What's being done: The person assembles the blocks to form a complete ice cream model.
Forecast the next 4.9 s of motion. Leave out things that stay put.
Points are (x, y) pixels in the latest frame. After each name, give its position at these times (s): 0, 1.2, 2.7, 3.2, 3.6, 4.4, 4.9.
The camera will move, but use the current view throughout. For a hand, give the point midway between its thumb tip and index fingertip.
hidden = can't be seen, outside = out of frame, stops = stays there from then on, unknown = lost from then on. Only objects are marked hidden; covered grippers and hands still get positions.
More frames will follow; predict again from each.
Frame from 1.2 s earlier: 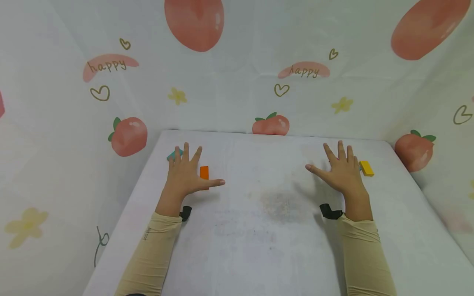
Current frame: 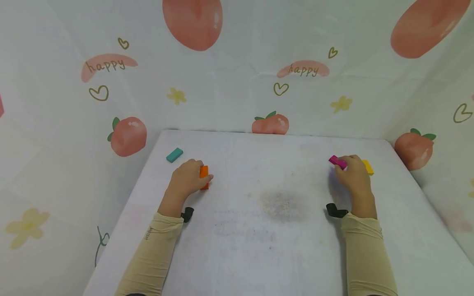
orange block: (204, 177) (205, 176) (211, 178) (216, 180) (220, 181) (224, 184) (229, 186)
magenta block: (338, 162) (338, 164) (338, 165) (336, 165) (335, 166) (330, 165) (327, 165)
left hand: (203, 174) (203, 180) (209, 184) (215, 188) (219, 189) (224, 192) (228, 196)
right hand: (338, 163) (341, 169) (340, 170) (338, 171) (337, 171) (333, 171) (330, 171)

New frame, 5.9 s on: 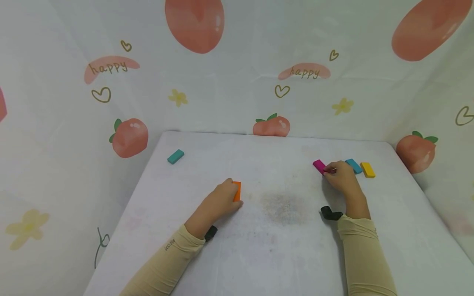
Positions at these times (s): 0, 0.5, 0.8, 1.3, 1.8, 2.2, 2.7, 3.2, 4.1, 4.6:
orange block: (236, 192) (240, 195) (242, 196) (243, 197) (244, 198) (246, 199) (247, 200) (247, 200) (247, 204) (247, 204)
magenta block: (321, 167) (316, 167) (313, 167) (308, 168) (301, 169) (295, 169) (290, 170) stops
left hand: (235, 203) (238, 206) (239, 207) (241, 210) (242, 210) (243, 211) (244, 212) (245, 213) (284, 174) (288, 166)
right hand: (324, 173) (319, 173) (317, 173) (311, 174) (304, 175) (299, 176) (294, 177) stops

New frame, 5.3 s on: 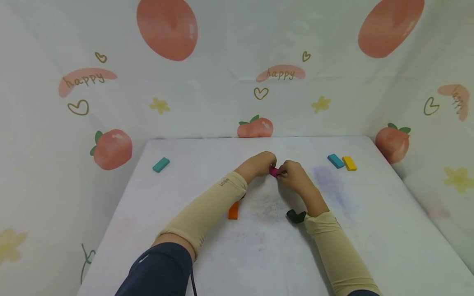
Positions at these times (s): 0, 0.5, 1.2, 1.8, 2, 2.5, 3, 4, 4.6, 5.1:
magenta block: (275, 172) (273, 172) (259, 173) (242, 175) (237, 178) (235, 184) stops
left hand: (270, 168) (267, 170) (253, 171) (235, 174) (231, 177) (228, 184) (228, 188) stops
right hand: (277, 176) (277, 176) (263, 176) (245, 177) (241, 180) (239, 186) (238, 190) (246, 184) (313, 154) (338, 161)

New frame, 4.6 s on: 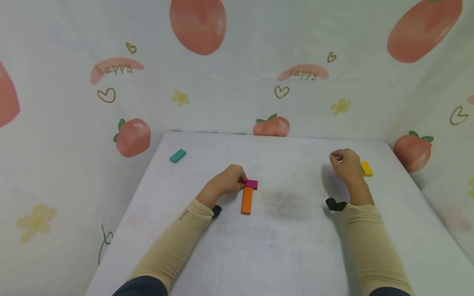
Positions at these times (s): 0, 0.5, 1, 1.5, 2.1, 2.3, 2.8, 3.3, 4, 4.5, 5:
blue block: (351, 164) (351, 164) (350, 164) (348, 164) (332, 162) (327, 161) (307, 161) (286, 162) (259, 167) (251, 171) (248, 172)
right hand: (330, 156) (355, 165) (356, 167) (353, 166) (336, 165) (330, 164) (310, 164) (289, 165) (261, 169) (252, 174) (252, 175)

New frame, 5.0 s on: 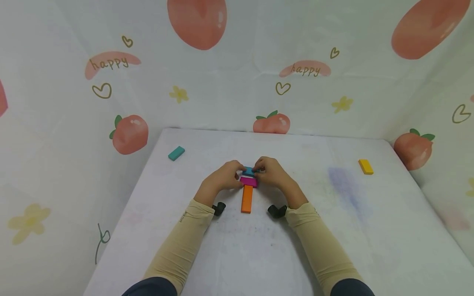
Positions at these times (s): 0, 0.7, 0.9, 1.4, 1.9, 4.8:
right hand: (252, 173) (250, 177) (249, 177) (251, 175) (286, 156) (364, 170)

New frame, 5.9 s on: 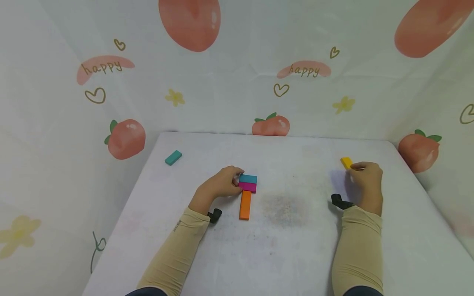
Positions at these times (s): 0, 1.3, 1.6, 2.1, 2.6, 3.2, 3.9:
yellow block: (347, 164) (331, 161) (328, 160) (324, 160) (319, 160) (314, 161) (310, 161)
right hand: (351, 170) (334, 166) (332, 166) (327, 166) (323, 166) (318, 166) (314, 166)

